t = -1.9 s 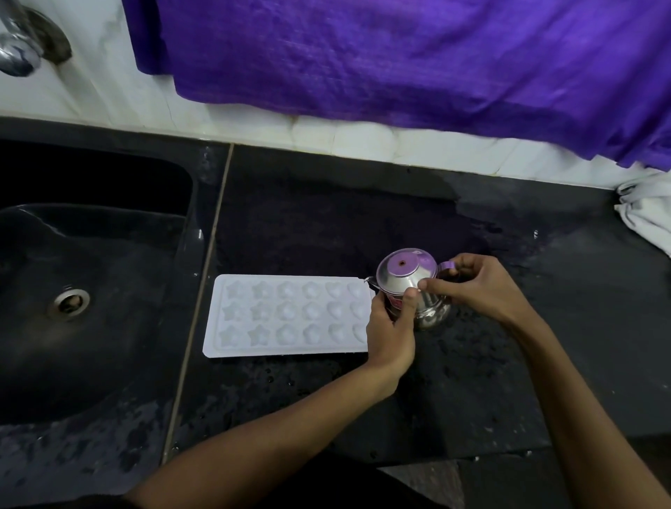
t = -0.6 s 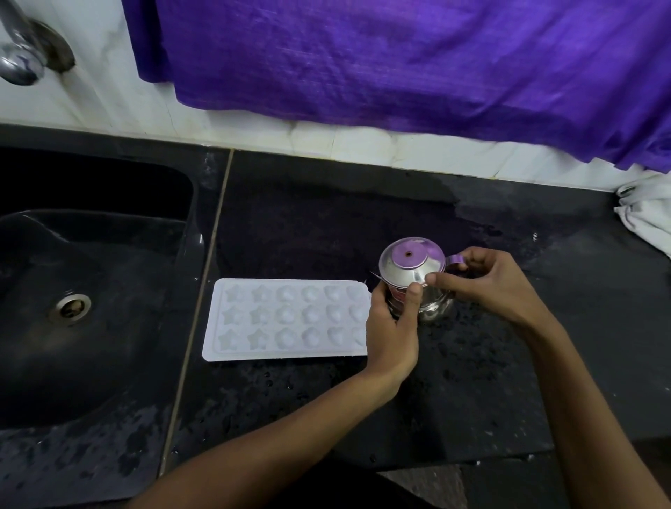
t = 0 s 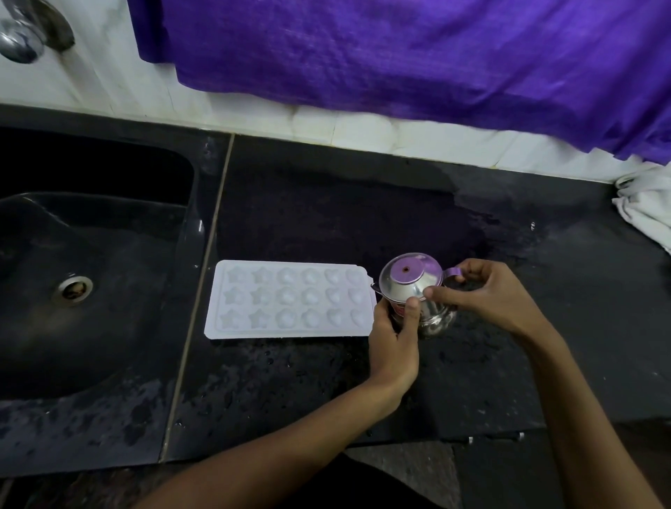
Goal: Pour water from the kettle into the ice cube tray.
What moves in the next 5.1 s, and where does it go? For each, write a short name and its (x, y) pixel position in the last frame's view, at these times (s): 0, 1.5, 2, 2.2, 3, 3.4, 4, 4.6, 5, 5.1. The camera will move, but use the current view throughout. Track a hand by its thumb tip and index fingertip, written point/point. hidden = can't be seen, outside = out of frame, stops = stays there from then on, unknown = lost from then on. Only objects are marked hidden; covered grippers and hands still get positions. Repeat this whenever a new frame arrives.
small steel kettle with lid: (418, 291) (422, 297) (420, 314) (421, 315) (426, 308) (427, 288) (396, 262) (395, 262) (400, 264) (402, 271)
left hand: (418, 297)/(411, 293) (427, 310)/(414, 299) (418, 323)/(414, 318) (417, 322)/(414, 316) (428, 318)/(417, 308) (429, 298)/(407, 285) (384, 264)/(387, 270) (383, 264)/(386, 269) (394, 270)/(389, 266) (397, 276)/(391, 271)
right hand: (429, 296)/(438, 288) (440, 312)/(448, 301) (434, 325)/(447, 313) (437, 326)/(448, 314) (440, 321)/(454, 310) (444, 299)/(460, 293) (398, 258)/(421, 260) (399, 259)/(421, 260) (413, 270)/(430, 267) (414, 278)/(431, 272)

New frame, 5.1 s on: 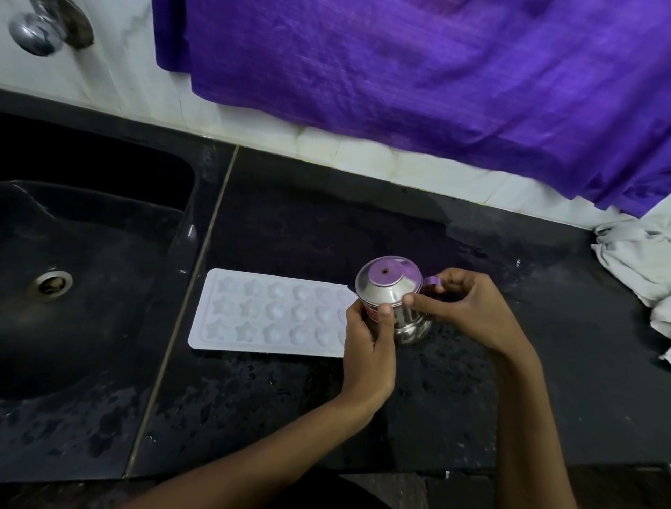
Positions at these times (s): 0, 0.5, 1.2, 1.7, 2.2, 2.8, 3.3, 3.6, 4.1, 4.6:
small steel kettle with lid: (394, 296) (390, 312) (394, 311) (395, 309) (391, 332) (396, 337) (397, 330) (394, 311) (368, 292) (363, 290)
left hand: (389, 300)/(383, 295) (378, 315)/(381, 320) (382, 313)/(385, 318) (390, 318)/(382, 305) (380, 339)/(381, 335) (382, 345)/(384, 337) (389, 340)/(384, 327) (393, 328)/(379, 306) (355, 294)/(361, 300) (349, 291)/(357, 296)
right hand: (407, 304)/(422, 300) (398, 314)/(418, 313) (398, 313)/(426, 312) (410, 320)/(430, 316) (403, 341)/(421, 333) (406, 348)/(427, 337) (412, 342)/(429, 332) (412, 327)/(429, 315) (368, 291)/(398, 290) (361, 287)/(391, 286)

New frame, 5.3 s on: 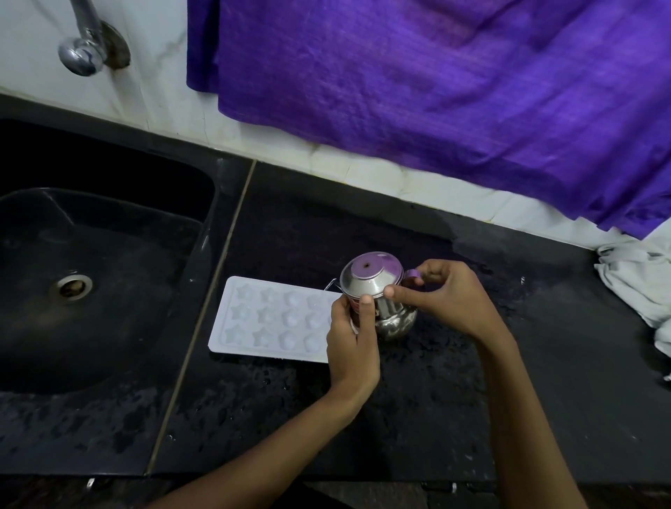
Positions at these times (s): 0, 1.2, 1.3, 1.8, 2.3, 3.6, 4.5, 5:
small steel kettle with lid: (379, 292) (381, 314) (381, 313) (380, 304) (378, 328) (383, 325) (359, 289) (351, 286)
left hand: (369, 292)/(372, 293) (367, 317)/(375, 328) (368, 316)/(375, 327) (377, 316)/(368, 312) (373, 341)/(370, 342) (380, 341)/(376, 341) (346, 290)/(347, 300) (337, 284)/(340, 297)
right hand: (387, 292)/(410, 294) (386, 313)/(407, 307) (387, 312)/(407, 306) (396, 314)/(414, 307) (389, 337)/(403, 323) (393, 331)/(409, 318) (360, 286)/(385, 283) (347, 279)/(372, 275)

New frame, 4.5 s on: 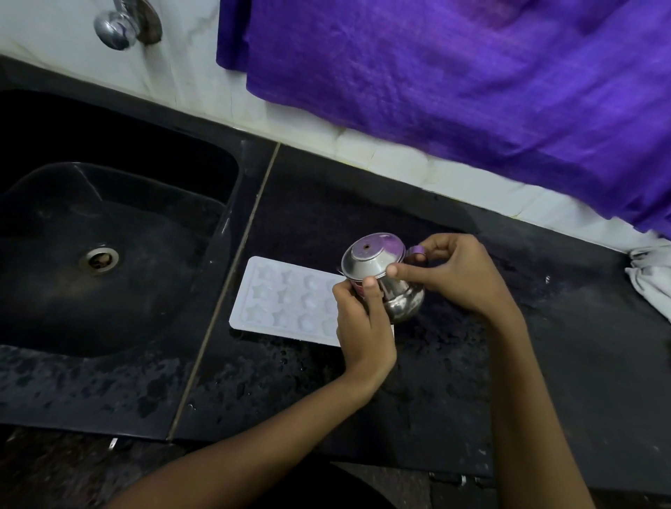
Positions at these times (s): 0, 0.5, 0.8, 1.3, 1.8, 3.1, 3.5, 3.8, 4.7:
small steel kettle with lid: (383, 275) (375, 271) (375, 267) (378, 261) (372, 283) (377, 281) (374, 295) (369, 302) (373, 307)
left hand: (370, 275)/(369, 286) (360, 269)/(362, 283) (362, 267)/(363, 280) (375, 267)/(366, 268) (364, 292)/(363, 298) (374, 292)/(365, 289) (369, 306)/(363, 302) (363, 313)/(360, 313) (365, 316)/(366, 323)
right hand: (385, 271)/(410, 270) (373, 263)/(397, 262) (375, 259)/(398, 258) (390, 262)/(410, 259) (377, 284)/(394, 269) (386, 286)/(406, 268) (385, 302)/(400, 279) (376, 308)/(392, 285) (376, 314)/(394, 291)

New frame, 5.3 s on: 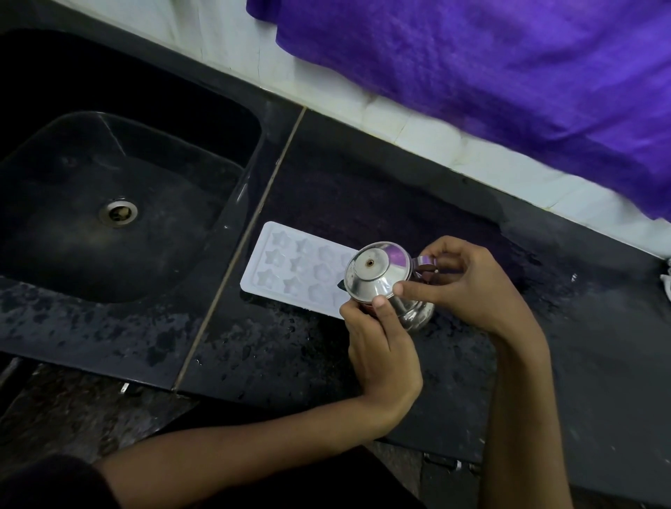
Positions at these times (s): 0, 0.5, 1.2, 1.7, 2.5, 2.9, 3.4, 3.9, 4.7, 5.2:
small steel kettle with lid: (388, 284) (385, 282) (382, 247) (364, 242) (360, 245) (360, 244) (359, 237) (358, 257) stops
left hand: (378, 292)/(377, 298) (374, 291)/(372, 296) (379, 251)/(367, 249) (350, 239)/(351, 254) (342, 240)/(345, 257) (342, 239)/(346, 257) (347, 238)/(345, 247) (344, 260)/(346, 272) (343, 262)/(348, 277) (349, 260)/(347, 265)
right hand: (397, 292)/(413, 269) (391, 289)/(412, 265) (399, 254)/(421, 249) (363, 235)/(392, 232) (353, 234)/(383, 228) (353, 233)/(384, 227) (362, 233)/(389, 228) (356, 255)/(382, 242) (353, 257)/(382, 242) (364, 258)/(388, 246)

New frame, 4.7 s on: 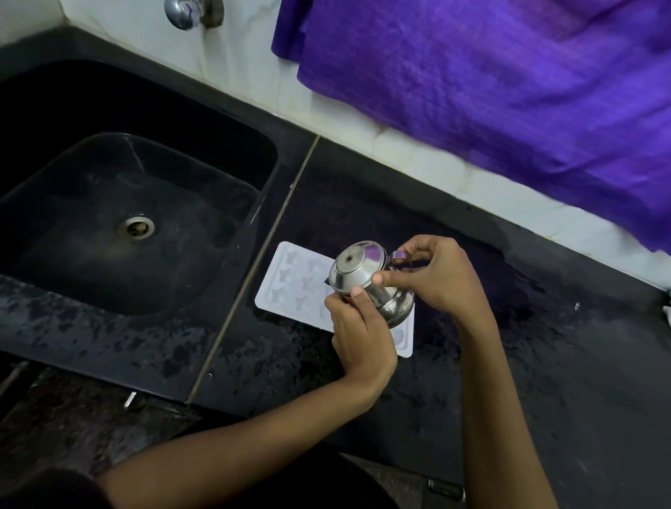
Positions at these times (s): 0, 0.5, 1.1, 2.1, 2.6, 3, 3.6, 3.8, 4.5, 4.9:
small steel kettle with lid: (372, 282) (372, 277) (369, 295) (367, 293) (355, 264) (346, 255) (346, 252) (347, 251) (344, 261) (344, 264)
left hand: (356, 283)/(360, 297) (363, 281)/(359, 285) (355, 303)/(355, 309) (355, 302)/(354, 307) (350, 269)/(344, 273) (325, 257)/(331, 268) (323, 253)/(331, 265) (324, 253)/(331, 263) (328, 267)/(331, 273) (326, 269)/(330, 277)
right hand: (366, 278)/(393, 265) (379, 280)/(400, 269) (368, 297)/(389, 278) (365, 295)/(389, 276) (363, 264)/(384, 254) (350, 237)/(364, 232) (348, 230)/(361, 226) (350, 231)/(362, 226) (357, 239)/(360, 237) (356, 240)/(360, 239)

